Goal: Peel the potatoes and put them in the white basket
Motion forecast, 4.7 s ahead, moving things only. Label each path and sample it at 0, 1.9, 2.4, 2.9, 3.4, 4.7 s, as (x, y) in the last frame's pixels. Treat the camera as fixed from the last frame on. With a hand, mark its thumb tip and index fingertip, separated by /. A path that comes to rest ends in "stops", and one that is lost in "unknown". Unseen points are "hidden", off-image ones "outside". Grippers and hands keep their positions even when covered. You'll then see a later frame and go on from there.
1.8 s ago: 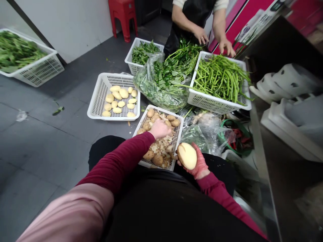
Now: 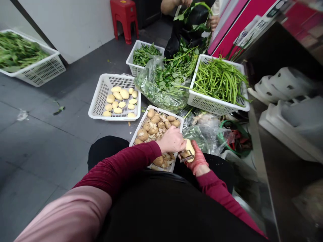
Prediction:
metal vegetable peeler: (185, 155) (181, 143) (176, 139) (182, 151) (181, 142) (182, 144)
left hand: (185, 140)/(178, 142) (177, 129)/(173, 133) (172, 127)/(168, 131) (181, 138)/(175, 141) (174, 127)/(171, 130) (175, 127)/(171, 131)
right hand: (191, 140)/(184, 141) (187, 141)/(181, 143) (190, 141)/(185, 141) (185, 141)/(179, 144) (187, 143)/(180, 146) (195, 146)/(183, 146)

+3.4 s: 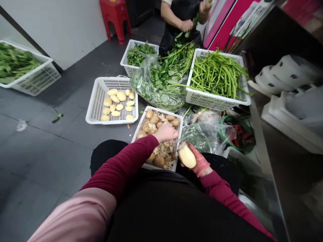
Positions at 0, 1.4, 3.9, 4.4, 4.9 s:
metal vegetable peeler: (180, 143) (180, 146) (136, 118) (138, 119) (154, 124)
large oval potato: (187, 156) (190, 157) (123, 96) stops
left hand: (172, 128)/(169, 131) (173, 129)/(169, 133) (139, 115)/(138, 125) (141, 116)/(140, 126) (147, 121)/(148, 131)
right hand: (186, 145)/(180, 148) (194, 148)/(182, 149) (168, 143)/(166, 136) unknown

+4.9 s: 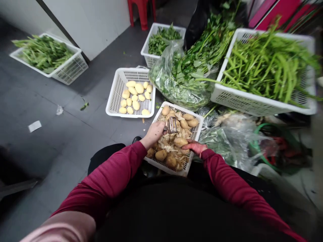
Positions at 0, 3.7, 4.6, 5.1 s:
metal vegetable peeler: (172, 126) (200, 170) (197, 158) (185, 136)
long slender potato: (181, 143) (200, 166) (201, 159) (203, 161)
left hand: (164, 122)/(164, 132) (200, 151)/(191, 152) (197, 144)/(189, 148) (184, 129)/(178, 133)
right hand: (182, 147)/(179, 143) (205, 150)/(198, 149) (204, 147)/(198, 149) unknown

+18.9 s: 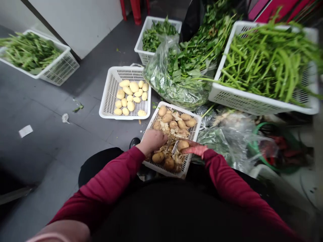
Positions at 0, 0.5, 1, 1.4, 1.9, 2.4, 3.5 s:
metal vegetable peeler: (174, 145) (188, 159) (185, 150) (192, 163) (183, 146) (185, 165) (182, 145)
medium oval potato: (183, 146) (197, 171) (194, 166) (200, 168) (201, 178) hidden (202, 171)
left hand: (165, 135)/(159, 140) (185, 145)/(178, 148) (182, 138)/(176, 141) (182, 139)/(178, 144) (178, 137)/(173, 146) (184, 150)/(177, 157) (177, 134)/(173, 139)
right hand: (183, 152)/(180, 142) (191, 180)/(193, 170) (196, 173)/(195, 159) (191, 175)/(197, 159) (195, 193)/(197, 163) unknown

